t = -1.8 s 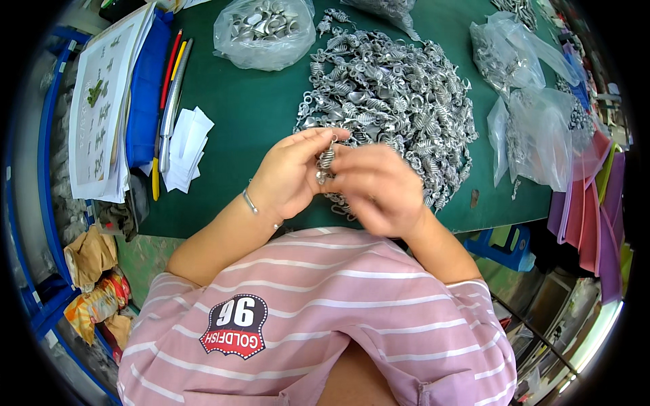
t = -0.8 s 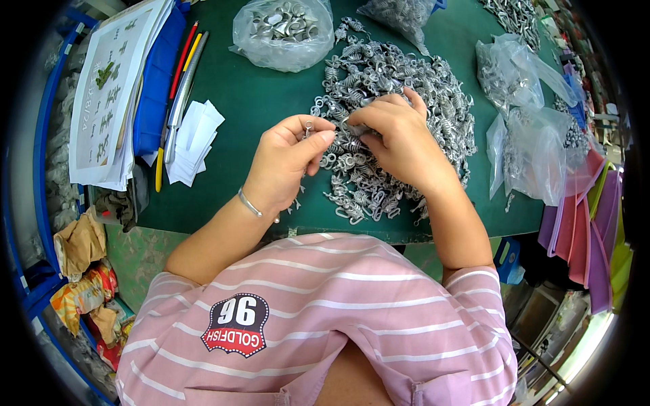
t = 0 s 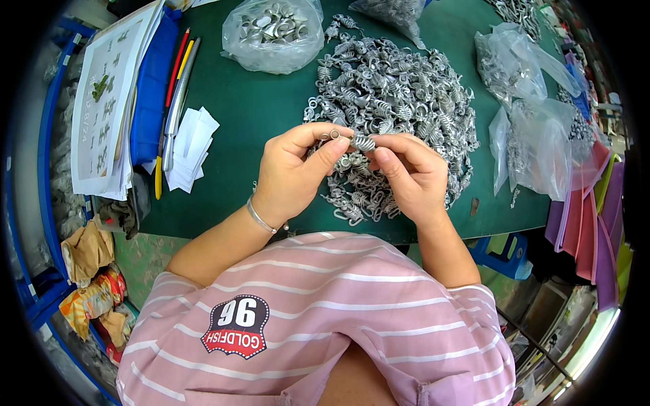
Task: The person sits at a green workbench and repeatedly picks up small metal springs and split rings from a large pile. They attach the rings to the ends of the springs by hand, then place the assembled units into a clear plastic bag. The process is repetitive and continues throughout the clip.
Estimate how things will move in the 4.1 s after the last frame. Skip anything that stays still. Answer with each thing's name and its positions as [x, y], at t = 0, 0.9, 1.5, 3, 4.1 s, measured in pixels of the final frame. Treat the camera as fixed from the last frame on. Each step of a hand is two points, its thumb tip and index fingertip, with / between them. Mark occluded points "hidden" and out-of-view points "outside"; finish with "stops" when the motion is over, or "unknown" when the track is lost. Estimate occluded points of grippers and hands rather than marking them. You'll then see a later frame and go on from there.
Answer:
bunch of small silver metal ring pieces: [325, 139] [319, 141] [313, 146] [300, 137] [308, 172]
small shiny metal piece: hidden hidden hidden [388, 63] [353, 165]
left hand: [343, 143]/[348, 133] [341, 146]/[345, 131] [336, 148]/[339, 133] [316, 137]/[321, 128] [333, 178]/[335, 163]
right hand: [374, 154]/[373, 142] [376, 158]/[386, 147] [391, 145]/[395, 135] [396, 61]/[389, 54] [367, 168]/[378, 150]

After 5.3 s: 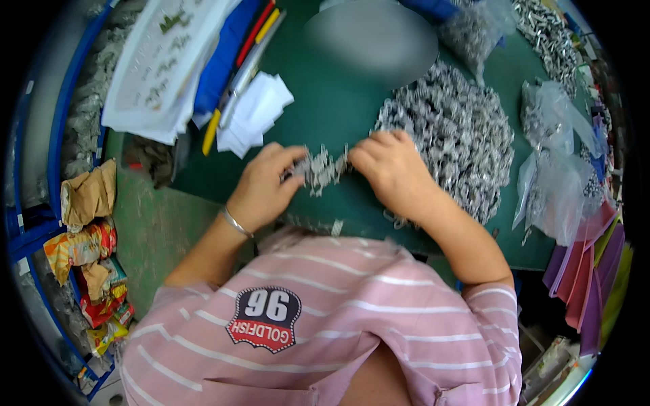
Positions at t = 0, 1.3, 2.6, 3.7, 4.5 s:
bunch of small silver metal ring pieces: [317, 171] [320, 167] [323, 154] [340, 162] [327, 154]
silver coiled metal spring piece: hidden hidden [360, 157] [386, 164] [411, 134]
left hand: [300, 180]/[303, 150] [310, 163]/[303, 140] [347, 153]/[348, 133] [371, 173]/[373, 158] [357, 150]/[359, 138]
right hand: [364, 169]/[361, 163] [365, 168]/[360, 149] [368, 166]/[371, 155] [400, 176]/[404, 167] [437, 142]/[437, 137]

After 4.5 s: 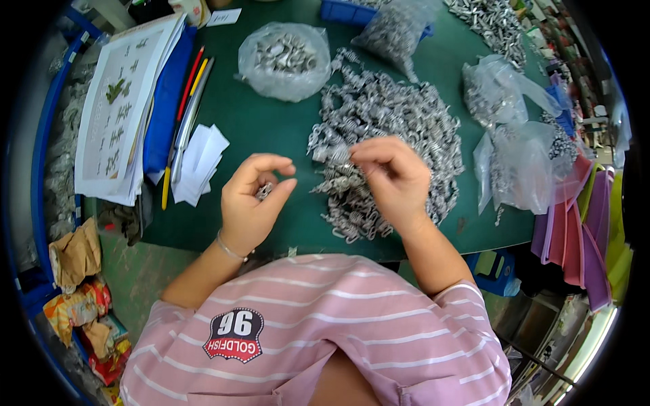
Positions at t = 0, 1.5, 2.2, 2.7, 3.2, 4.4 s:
bunch of small silver metal ring pieces: [265, 191] hidden [301, 173] [294, 178] stops
silver coiled metal spring piece: hidden [343, 120] [344, 165] [343, 166] [342, 166] [442, 36]
left hand: [291, 182]/[289, 171] [316, 155]/[319, 143] [327, 172]/[332, 161] [328, 177]/[324, 158] [326, 179]/[323, 164] [320, 170]/[317, 160]
right hand: [367, 156]/[364, 152] [359, 122]/[354, 102] [361, 173]/[360, 157] [358, 177]/[361, 162] [358, 176]/[361, 162] [455, 44]/[458, 43]

